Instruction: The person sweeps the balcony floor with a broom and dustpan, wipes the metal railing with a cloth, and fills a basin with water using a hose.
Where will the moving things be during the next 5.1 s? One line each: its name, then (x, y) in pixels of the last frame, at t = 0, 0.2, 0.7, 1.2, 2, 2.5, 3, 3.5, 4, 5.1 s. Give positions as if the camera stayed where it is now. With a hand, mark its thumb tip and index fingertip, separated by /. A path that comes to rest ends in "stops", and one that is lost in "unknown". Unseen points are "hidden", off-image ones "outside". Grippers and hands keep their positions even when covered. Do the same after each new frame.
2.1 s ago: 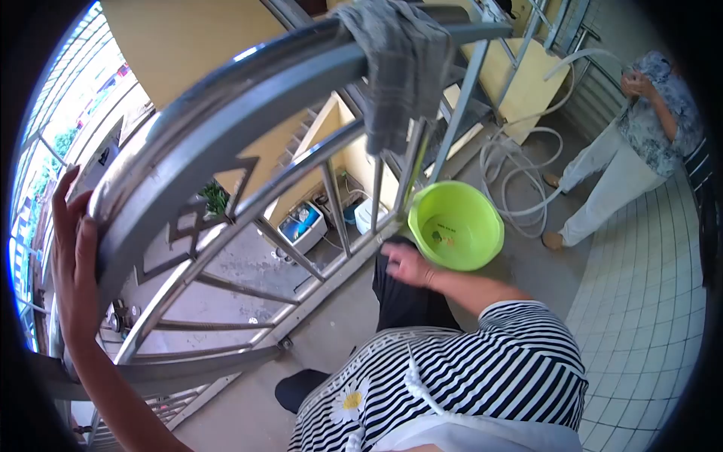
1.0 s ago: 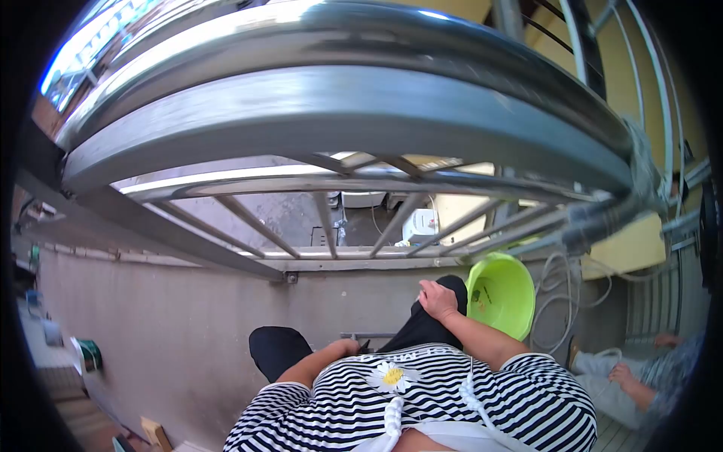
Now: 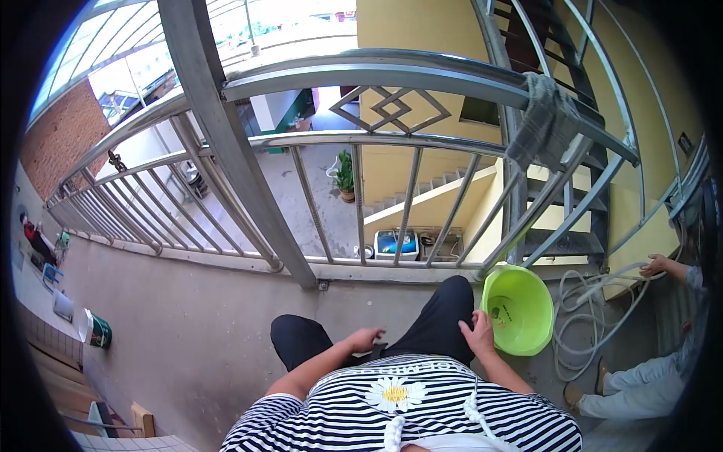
gray cloth: (544, 120) (544, 120) (544, 120) (544, 120) (546, 136) (513, 191) (474, 192) (429, 145) (544, 167) (449, 173)
left hand: (377, 342)/(385, 331) (413, 327)/(421, 310) (422, 332)/(426, 326) (410, 358)/(415, 352) (345, 318)/(344, 303) (313, 352)/(311, 330) (319, 370)/(327, 355) (324, 355)/(331, 345) (344, 342)/(347, 333) (296, 317)/(304, 306)
right hand: (470, 318)/(478, 310) (459, 326)/(465, 325) (463, 319)/(465, 316) (451, 339)/(448, 339) (548, 89)/(550, 81) (525, 200)/(512, 189) (476, 190)/(477, 178) (424, 151)/(436, 133) (542, 166)/(554, 153) (441, 146)/(449, 124)

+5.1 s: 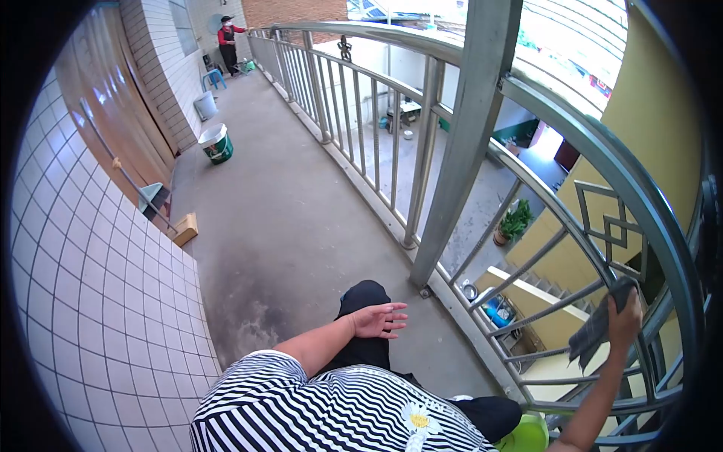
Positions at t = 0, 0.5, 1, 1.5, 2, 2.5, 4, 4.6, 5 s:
gray cloth: (599, 322) (616, 352) (615, 349) (614, 349) (613, 350) (618, 361) (613, 347) stops
left hand: (392, 306)/(406, 304) (297, 183)/(311, 189) (250, 69)/(212, 61) (266, 70)/(227, 61) (281, 75)/(239, 66) (392, 211)/(372, 196) (314, 148)/(287, 138) (272, 74)/(232, 65) (266, 82)/(227, 74)
right hand: (615, 296)/(634, 285) (646, 329)/(655, 329) (646, 328)/(655, 326) (645, 330)/(655, 327) (646, 330)/(656, 326) (646, 332)/(650, 339) (648, 327)/(652, 327) stops

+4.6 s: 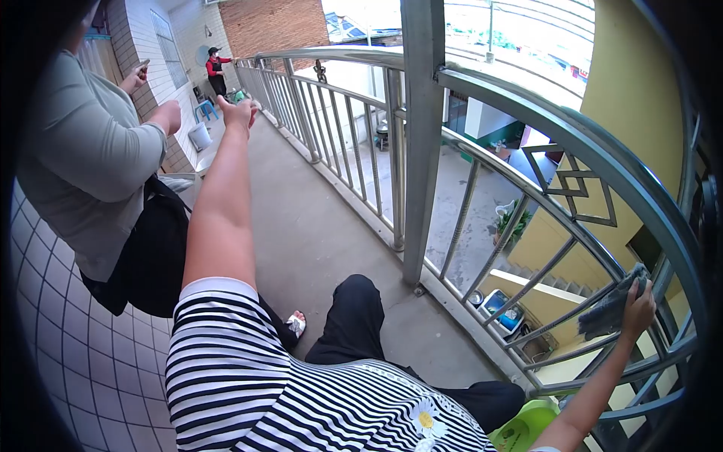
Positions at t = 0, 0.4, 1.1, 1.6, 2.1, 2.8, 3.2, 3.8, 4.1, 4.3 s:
left hand: (253, 99)/(221, 95) (249, 107)/(218, 103) (372, 246)/(362, 238) (366, 255)/(365, 247) (260, 116)/(285, 105) (352, 208)/(350, 222) (359, 207)/(352, 216) (328, 197)/(324, 196) (349, 220)/(347, 216) (350, 222)/(349, 218)

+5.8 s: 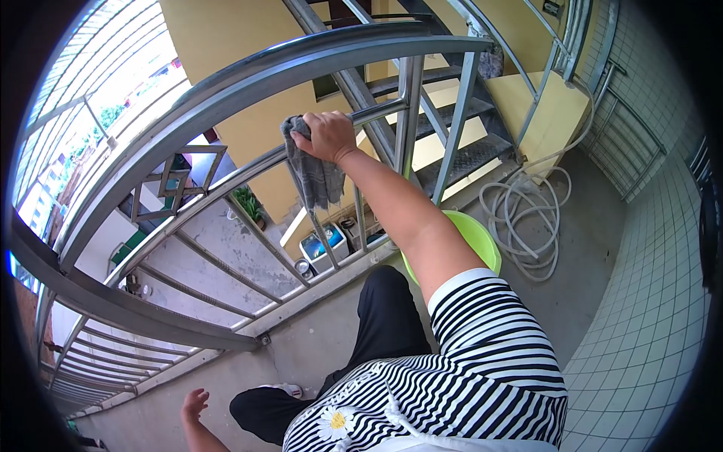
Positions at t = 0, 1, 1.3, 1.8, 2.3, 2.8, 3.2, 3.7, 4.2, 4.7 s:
gray cloth: (314, 167) (314, 168) (314, 168) (312, 169) (330, 225) (296, 184) (305, 221) (312, 246) (327, 257) (322, 254)
left hand: (208, 393)/(203, 388) (114, 412)/(106, 427) (108, 420)/(103, 433) (166, 395)/(145, 397) (223, 377)/(200, 371) (225, 377)/(205, 368) stops
right hand: (295, 131)/(311, 122) (296, 132)/(312, 123) (297, 131)/(311, 122) (293, 137)/(307, 122) (339, 186)/(340, 179) (285, 178)/(302, 161) (297, 203)/(310, 188) (306, 225)/(319, 213) (323, 246)/(335, 237) (332, 243)/(330, 243)

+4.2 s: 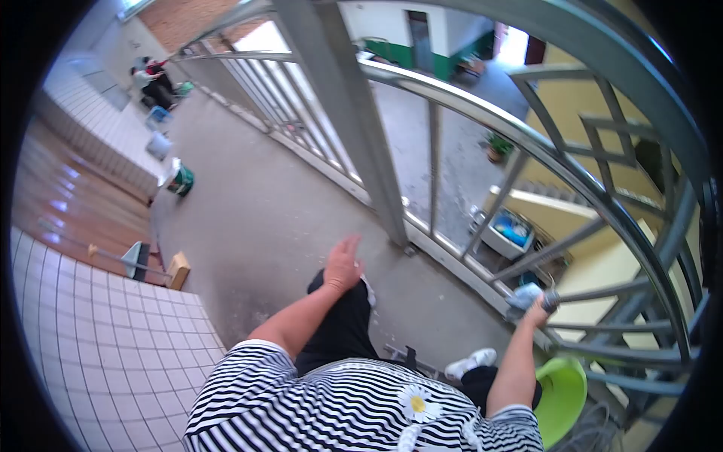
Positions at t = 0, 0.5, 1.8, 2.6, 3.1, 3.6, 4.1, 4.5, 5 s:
gray cloth: (530, 298) (530, 289) (501, 380) (452, 344) (448, 350) (418, 350) (427, 342) (429, 362) (436, 347)
right hand: (540, 291)/(551, 298) (545, 298)/(544, 293) (532, 349)/(523, 340) (484, 333)/(465, 319) (484, 333)/(458, 320) (437, 352)/(426, 336) (428, 354)/(430, 337) (439, 355)/(441, 338) (480, 349)/(480, 340)

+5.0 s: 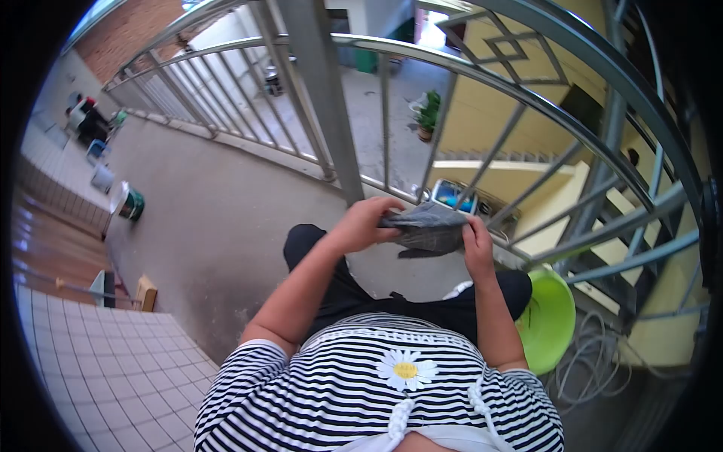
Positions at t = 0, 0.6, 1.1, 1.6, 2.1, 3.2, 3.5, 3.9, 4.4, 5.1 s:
gray cloth: (429, 228) (429, 245) (413, 169) (456, 111) (444, 115) (426, 177) (430, 157) (457, 114) (439, 112) (390, 82)
left hand: (395, 228)/(400, 206) (415, 236)/(414, 205) (402, 141)/(409, 136) (465, 76)/(454, 71) (455, 104)/(442, 95) (430, 183)/(431, 175) (441, 158)/(440, 151) (467, 82)/(464, 79) (453, 116)/(440, 114) (394, 60)/(383, 54)
right hand: (465, 222)/(462, 218) (441, 212)/(434, 211) (554, 139)/(555, 131) (577, 108)/(577, 122) (577, 107)/(575, 116) (577, 108)/(573, 113) (577, 108)/(574, 113) stops

